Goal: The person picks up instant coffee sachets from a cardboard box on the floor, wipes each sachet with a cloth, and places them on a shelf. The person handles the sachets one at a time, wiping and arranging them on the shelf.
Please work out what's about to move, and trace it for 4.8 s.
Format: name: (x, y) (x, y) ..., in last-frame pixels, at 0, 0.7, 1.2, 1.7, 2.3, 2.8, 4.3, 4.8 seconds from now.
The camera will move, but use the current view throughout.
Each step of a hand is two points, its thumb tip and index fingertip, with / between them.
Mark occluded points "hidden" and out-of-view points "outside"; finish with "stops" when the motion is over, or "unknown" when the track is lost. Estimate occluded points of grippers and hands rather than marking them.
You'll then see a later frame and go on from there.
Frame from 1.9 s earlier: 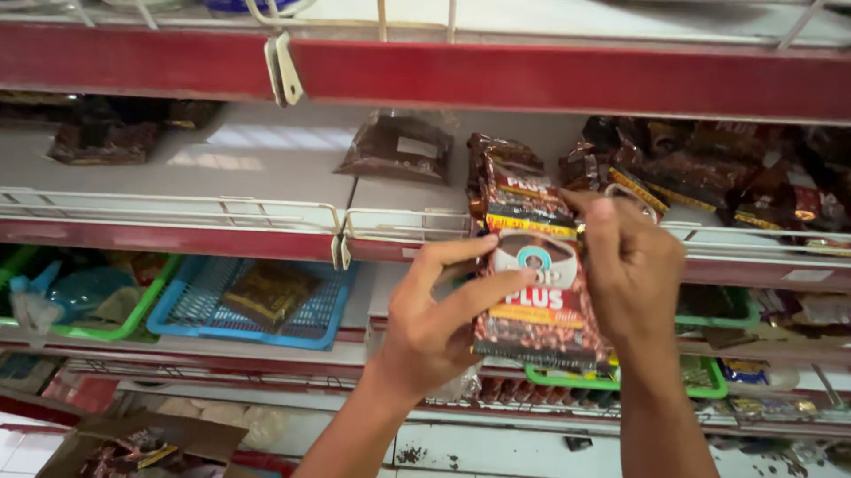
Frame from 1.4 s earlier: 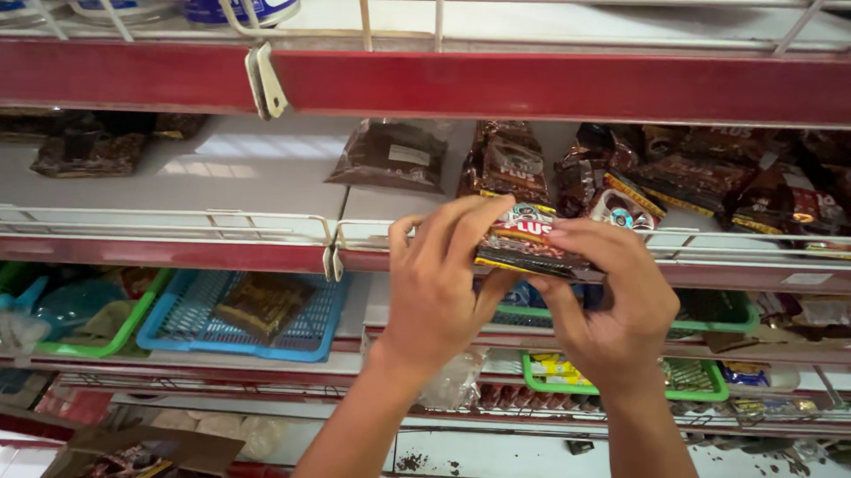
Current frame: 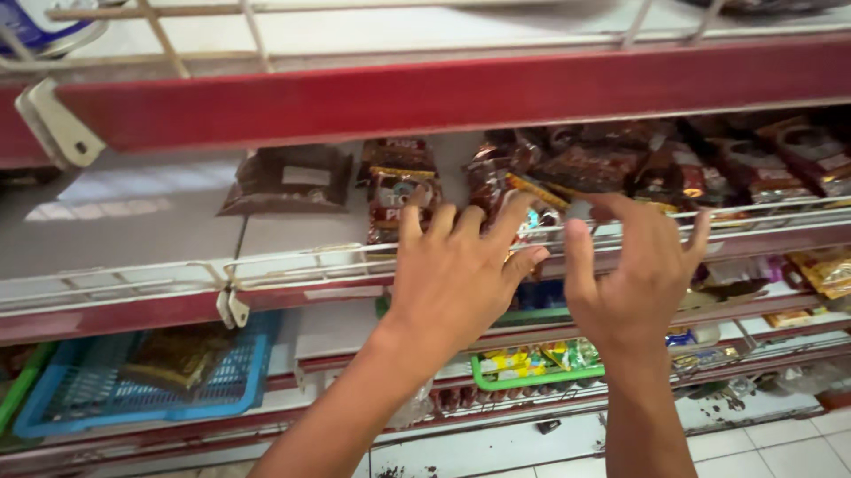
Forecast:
red-brown TOP Plus coffee sachet strip: (516, 193) (521, 188) (511, 195) (501, 256) (516, 321) (522, 302) (584, 422) (597, 475)
left hand: (538, 252)/(522, 195) (524, 209)/(527, 146) (508, 230)/(509, 175) (486, 310)/(506, 277) (513, 399)/(521, 397) (483, 409)/(463, 324) outside/(588, 468) (587, 460)/(593, 471)
right hand: (571, 218)/(591, 202) (532, 237)/(559, 174) (528, 263)/(577, 213) (555, 337)/(562, 315) (548, 294)/(544, 225) (563, 382)/(588, 374) outside outside

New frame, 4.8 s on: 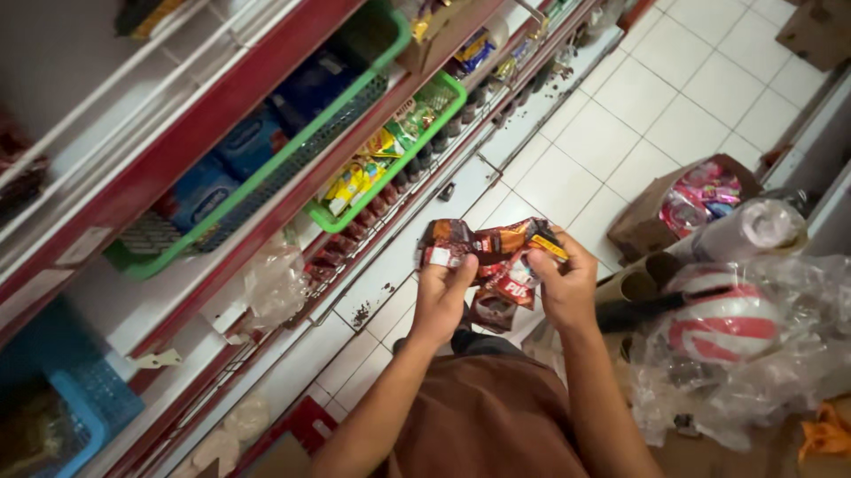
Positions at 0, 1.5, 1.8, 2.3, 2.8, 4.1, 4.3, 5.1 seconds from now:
red-brown TOP Plus coffee sachet strip: (495, 259) (473, 251) (533, 253) (497, 228) (477, 220) (434, 234) (431, 215) (442, 268)
left hand: (473, 260)/(485, 262) (418, 222)/(450, 218) (500, 261)/(518, 271) (510, 235)/(506, 233) (477, 229)/(468, 221) (430, 261)/(416, 243) (438, 249)/(423, 232) (442, 249)/(436, 242)
right hand: (530, 251)/(528, 240) (506, 301)/(514, 267) (532, 259)/(549, 225) (529, 239)/(534, 226) (502, 239)/(508, 229) (437, 288)/(442, 261) (443, 282)/(445, 273) (461, 301)/(461, 282)

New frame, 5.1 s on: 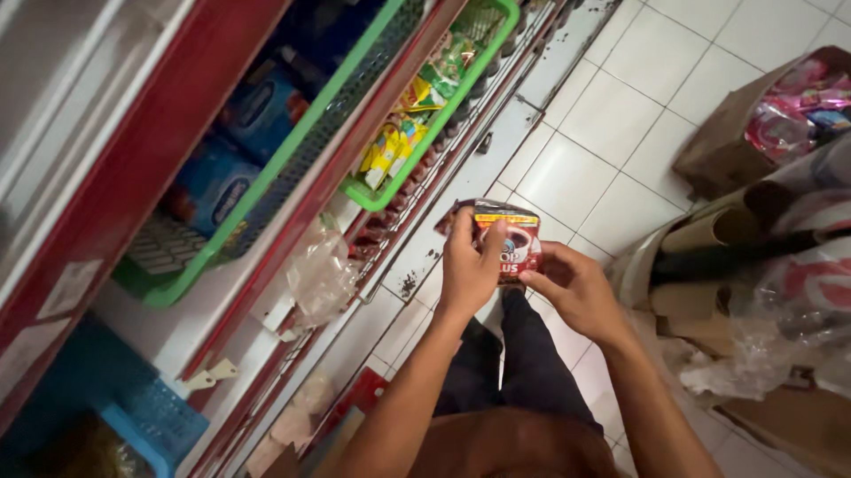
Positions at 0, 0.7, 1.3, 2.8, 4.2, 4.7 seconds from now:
red-brown TOP Plus coffee sachet strip: (503, 243) (507, 241) (501, 247) (483, 241) (511, 270) (513, 256)
left hand: (502, 223)/(493, 215) (511, 251)/(512, 233) (511, 273)/(515, 246) (485, 247)/(469, 218) (516, 287)/(502, 240) (513, 275)/(497, 214)
right hand: (526, 276)/(524, 255) (529, 257)/(539, 236) (520, 278)/(523, 242) (519, 265)/(513, 227) (527, 290)/(530, 257) (537, 229)/(539, 220)

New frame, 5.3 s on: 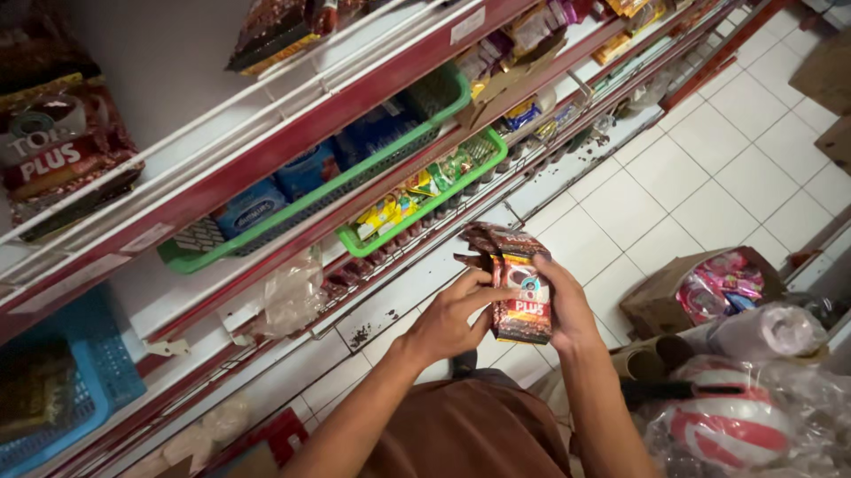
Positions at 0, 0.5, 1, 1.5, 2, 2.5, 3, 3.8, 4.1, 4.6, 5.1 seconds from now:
red-brown TOP Plus coffee sachet strip: (519, 285) (514, 245) (520, 263) (461, 169) (218, 171) (225, 209) (249, 163) (212, 159) (191, 146) (159, 127) (133, 107)
left hand: (486, 313)/(513, 293) (501, 257)/(476, 207) (516, 258)/(505, 216) (465, 251)/(400, 175) (270, 256)/(140, 203) (175, 189)/(77, 119) (180, 169)/outside (277, 267)/(186, 210) (259, 251)/(177, 194) (220, 203)/(140, 160) (179, 172)/(103, 132)
right hand: (541, 258)/(521, 254) (521, 273)/(564, 216) (530, 255)/(547, 221) (484, 261)/(519, 185) (300, 257)/(290, 164) (253, 176)/(236, 80) (273, 190)/(272, 92) (259, 153)/(244, 76) (253, 146)/(234, 57) (229, 168)/(225, 86) (207, 151)/(184, 72)

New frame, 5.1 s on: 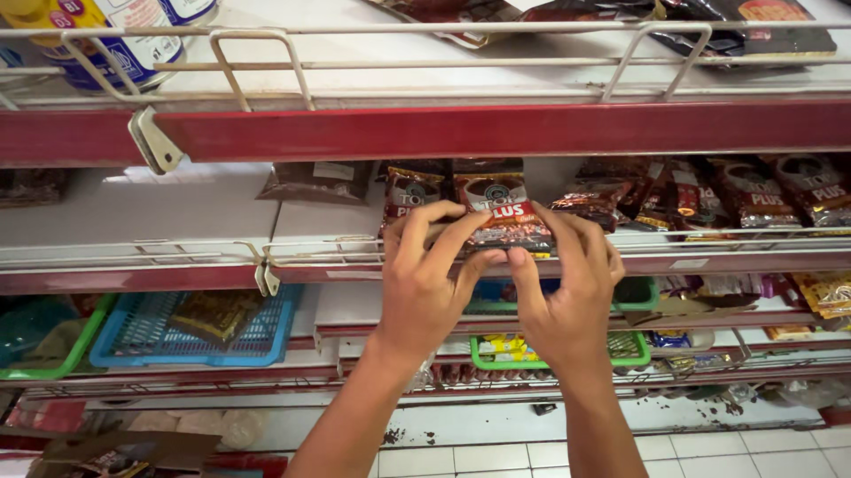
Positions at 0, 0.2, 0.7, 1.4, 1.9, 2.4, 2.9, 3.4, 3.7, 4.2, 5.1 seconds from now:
red-brown TOP Plus coffee sachet strip: (503, 210) (495, 206) (490, 198) (490, 205) stops
red-brown TOP Plus coffee sachet strip: (596, 195) (596, 195) (596, 195) (596, 195) (660, 249) (658, 270) (674, 263) (641, 258) (615, 259) (628, 241) (618, 214)
dark red TOP Plus coffee sachets: (682, 195) (682, 195) (682, 195) (682, 195) (682, 195) (682, 195) (682, 195) (698, 201) (713, 202) (754, 204) (754, 204)
left hand: (505, 258)/(484, 216) (499, 252)/(481, 206) (480, 244)/(484, 216) (570, 305)/(577, 274) (592, 325)/(574, 261) (634, 336)/(629, 268) (647, 337)/(655, 255) (636, 314)/(624, 256) (613, 310)/(596, 251) (633, 314)/(593, 238) (605, 290)/(594, 234)
right hand: (515, 251)/(539, 208) (514, 250)/(542, 208) (513, 245)/(523, 221) (583, 244)/(619, 207) (718, 314)/(720, 309) (744, 326)/(746, 300) (722, 242)/(719, 225) (671, 255)/(650, 236) (648, 236)/(626, 219) (635, 298)/(665, 270) (632, 260)/(641, 233)

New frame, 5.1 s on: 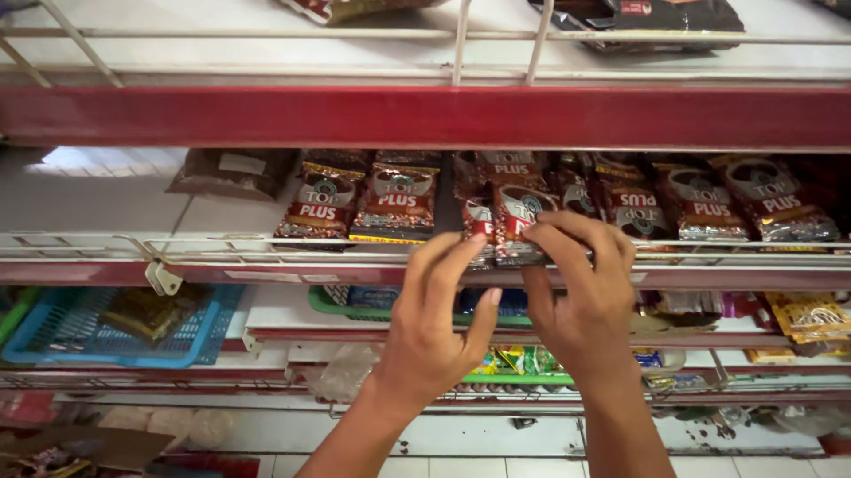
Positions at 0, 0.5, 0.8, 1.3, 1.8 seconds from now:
red-brown TOP Plus coffee sachet strip: (509, 210) (505, 196) (494, 188) hidden hidden
left hand: (495, 287)/(472, 229) (491, 282)/(483, 229) (500, 282)/(487, 220) (395, 353)/(387, 326) (287, 437)/(291, 436)
right hand: (532, 258)/(532, 229) (523, 244)/(534, 223) (516, 235)/(514, 217) (466, 331)/(448, 318) (310, 412)/(307, 416)

